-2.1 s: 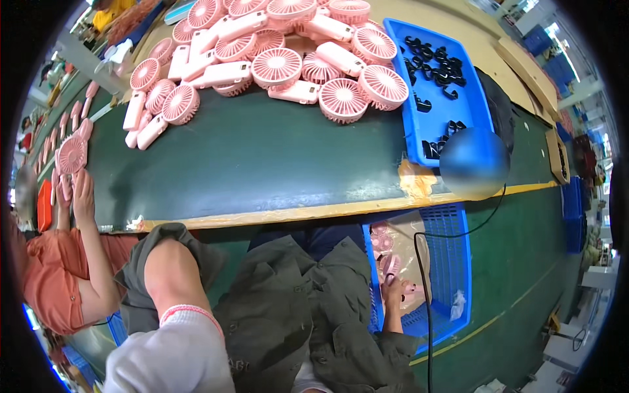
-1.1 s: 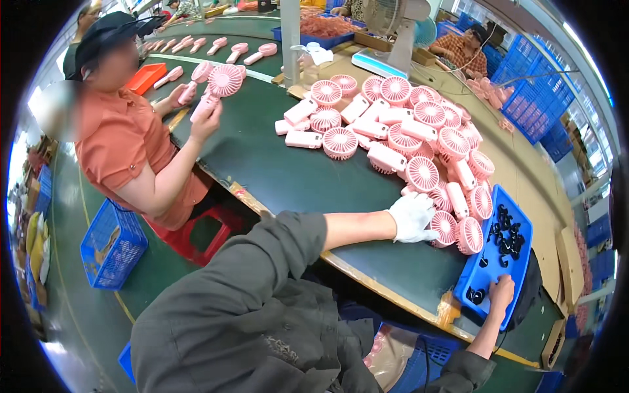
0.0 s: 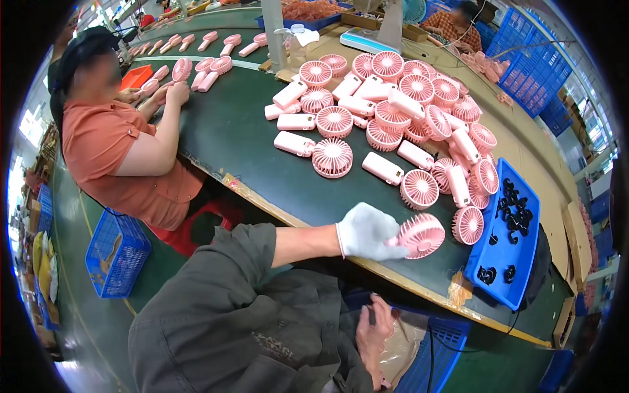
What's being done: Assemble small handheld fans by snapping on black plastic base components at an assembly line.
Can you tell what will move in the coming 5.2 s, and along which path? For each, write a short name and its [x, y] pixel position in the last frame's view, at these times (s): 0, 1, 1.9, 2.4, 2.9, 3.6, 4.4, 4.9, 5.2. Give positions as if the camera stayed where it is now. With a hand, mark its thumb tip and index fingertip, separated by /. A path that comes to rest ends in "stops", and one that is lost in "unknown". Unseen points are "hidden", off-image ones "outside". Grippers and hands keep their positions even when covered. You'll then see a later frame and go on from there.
pink handheld fan: [413, 238] [393, 234] [399, 272] [418, 288] [423, 294] [374, 365] hidden hidden hidden
pink handheld fan: [316, 152] [316, 152] [316, 152] [316, 152] [316, 152] [325, 156] [397, 235] [399, 227] [376, 194]
black plastic base clip: [374, 298] [370, 255] [385, 273] [389, 288] hidden hidden hidden hidden hidden
black plastic base clip: hidden hidden hidden hidden hidden hidden hidden [523, 290] [486, 284]
left hand: [402, 249]/[380, 240] [385, 268]/[382, 253] [378, 247]/[382, 282] [389, 274]/[388, 285] [391, 305]/[399, 279] [310, 172]/[318, 140] [391, 245]/[373, 227] [385, 247]/[370, 231] [376, 214]/[380, 217]
right hand: [366, 310]/[373, 304] [401, 273]/[381, 260] [406, 275]/[378, 266] [391, 296]/[401, 262] [421, 300]/[413, 263] [372, 354]/[371, 359] [494, 239]/[497, 235] [519, 284]/[522, 288] [407, 370]/[406, 372]

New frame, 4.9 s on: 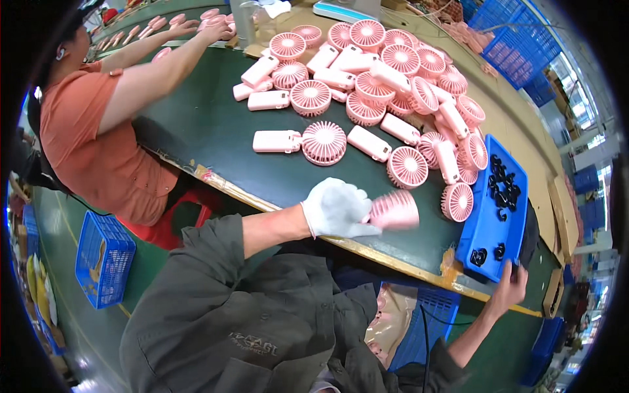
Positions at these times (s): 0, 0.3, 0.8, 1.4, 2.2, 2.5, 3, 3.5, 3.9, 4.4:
pink handheld fan: [388, 210] [363, 177] [375, 224] [371, 224] [386, 263] [383, 270] [401, 287] [386, 321] [380, 353] hidden
pink handheld fan: [305, 142] [305, 142] [305, 142] [305, 142] [305, 142] [305, 142] [305, 142] [305, 142] [316, 135] [362, 200]
black plastic base clip: [514, 269] [479, 265] [357, 245] [346, 239] [368, 266] [366, 271] [389, 281] hidden hidden hidden
left hand: [375, 231]/[357, 215] [365, 199]/[368, 200] [348, 220]/[357, 232] [364, 248]/[354, 257] [367, 243]/[368, 275] [367, 253]/[363, 279] [369, 288]/[372, 266] [331, 221]/[336, 191] [300, 140]/[301, 120] [352, 209]/[340, 189]
right hand: [510, 264]/[513, 267] [402, 346]/[402, 349] [354, 257]/[364, 252] [382, 271]/[390, 273] [380, 267]/[368, 252] [362, 273]/[371, 250] [403, 302]/[389, 253] [381, 318]/[385, 315] [393, 346]/[391, 350] [502, 236]/[508, 230]

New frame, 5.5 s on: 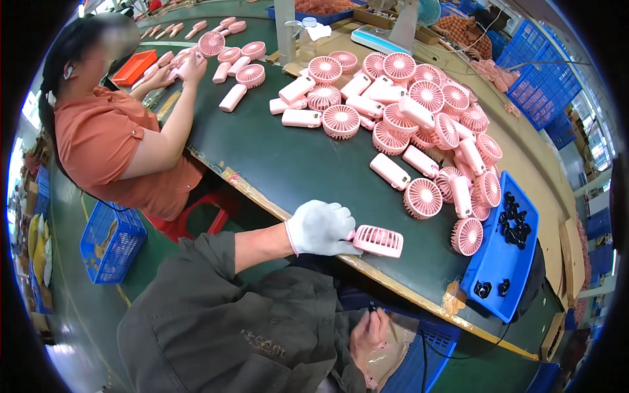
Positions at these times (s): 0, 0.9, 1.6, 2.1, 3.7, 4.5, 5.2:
pink handheld fan: [371, 240] [376, 236] [386, 269] [396, 289] [356, 381] hidden hidden
pink handheld fan: [410, 187] [410, 187] [410, 187] [410, 187] [414, 187] [399, 228] [406, 246]
black plastic base clip: [372, 308] [355, 261] [373, 276] hidden hidden hidden hidden
left hand: [356, 248]/[341, 233] [361, 279]/[371, 251] [371, 252]/[368, 283] [385, 265]/[377, 296] [401, 183]/[393, 172] [385, 230]/[386, 216] [396, 255]/[388, 235]
right hand: [367, 314]/[372, 313] [363, 268]/[362, 266] [398, 279]/[370, 263] [383, 287]/[389, 271] [360, 366]/[363, 365] [489, 284]/[492, 276] [385, 354]/[385, 351]

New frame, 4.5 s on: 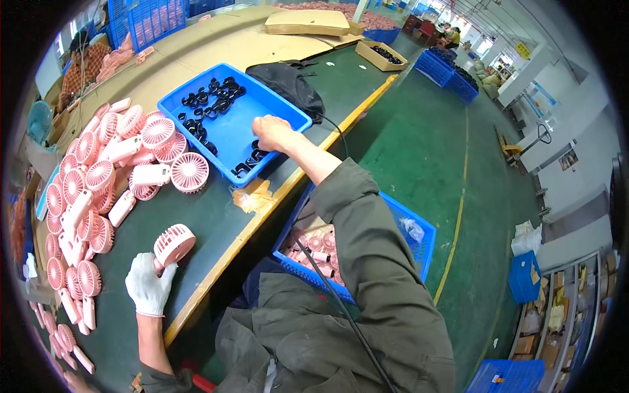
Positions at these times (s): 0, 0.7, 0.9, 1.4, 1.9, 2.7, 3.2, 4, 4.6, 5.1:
pink handheld fan: [170, 250] [184, 248] [178, 246] [145, 273] [153, 277] [191, 266] [214, 260] [277, 250] [358, 260] hidden
pink handheld fan: hidden hidden hidden hidden hidden hidden hidden [130, 278] [136, 267] [182, 267]
black plastic base clip: hidden [321, 259] [272, 264] [177, 268] [184, 273] [195, 280] [209, 281] [255, 260] hidden hidden
left hand: [170, 264]/[155, 263] [189, 263]/[172, 266] [183, 264]/[168, 273] [158, 283]/[162, 275] [138, 289]/[164, 283] [170, 278]/[203, 277] [187, 271]/[217, 282] [228, 289]/[203, 276] [132, 283]/[123, 282] [193, 277]/[174, 279]
right hand: [264, 139]/[259, 133] [327, 255]/[324, 254] [279, 269]/[271, 262] [179, 267]/[177, 262] [171, 307]/[163, 300] [197, 258]/[183, 281] [204, 291]/[193, 258] [248, 276]/[247, 268] [339, 242]/[343, 237] [283, 107]/[288, 102]

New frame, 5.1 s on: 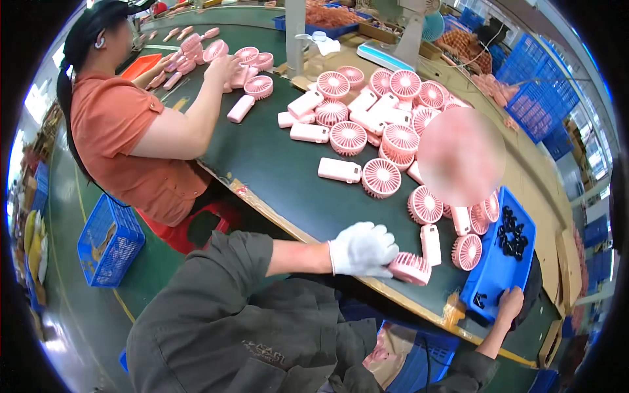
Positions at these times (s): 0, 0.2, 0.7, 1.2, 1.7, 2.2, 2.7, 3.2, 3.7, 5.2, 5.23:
pink handheld fan: [403, 266] [402, 268] [398, 268] [401, 264] [398, 263] [381, 210] [383, 237] [377, 235] [386, 247] [417, 303] [418, 303]
black plastic base clip: hidden hidden hidden [499, 275] [424, 378] [369, 297] [371, 268] [362, 252] [358, 262] [390, 298] [392, 297]
left hand: [389, 273]/[383, 253] [387, 275]/[382, 255] [387, 277]/[379, 256] [378, 270]/[383, 252] [376, 260]/[374, 248] [368, 205]/[357, 217] [357, 228]/[373, 241] [339, 241]/[348, 249] [375, 271]/[368, 274] [380, 319]/[398, 303] [380, 319]/[396, 304]
right hand: [510, 291]/[513, 294] [509, 284]/[513, 284] [489, 287]/[493, 291] [501, 278]/[499, 285] [421, 372]/[422, 368] [370, 305]/[372, 296] [369, 277]/[380, 275] [349, 276]/[361, 270] [380, 288]/[376, 278] [386, 301]/[392, 285] [388, 301]/[393, 284]

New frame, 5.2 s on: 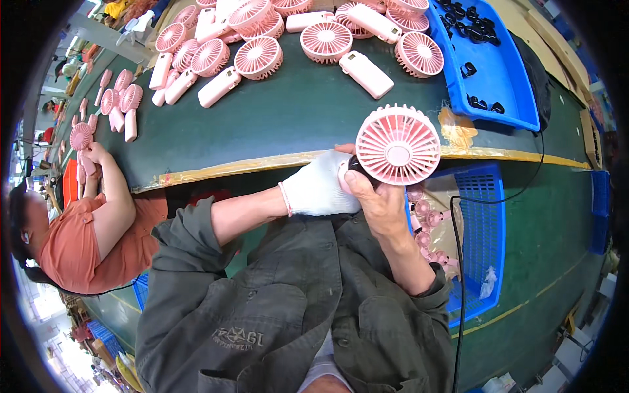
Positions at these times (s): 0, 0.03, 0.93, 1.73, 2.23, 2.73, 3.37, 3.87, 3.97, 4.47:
pink handheld fan: [388, 150] [391, 149] [356, 189] [361, 187] [406, 209] [447, 259] hidden hidden hidden hidden
pink handheld fan: hidden hidden hidden hidden [348, 114] [342, 120] [401, 126] [409, 119] [406, 98] [339, 112]
black plastic base clip: hidden hidden hidden hidden hidden hidden [479, 79] [441, 98] [430, 104] [338, 157]
left hand: [366, 196]/[375, 165] [365, 196]/[374, 168] [373, 190]/[372, 191] [380, 189]/[380, 189] [388, 252]/[381, 250] [321, 124]/[320, 91] [370, 145]/[349, 126] [379, 142]/[354, 129] [376, 126]/[350, 127] [337, 152]/[338, 144]
right hand: [349, 173]/[347, 149] [351, 171]/[349, 147] [404, 180]/[393, 165] [392, 219]/[389, 193] [395, 215]/[404, 202] [466, 240]/[463, 240] [482, 83]/[483, 73] [487, 239]/[486, 235] [449, 247]/[453, 238] [343, 179]/[347, 161]

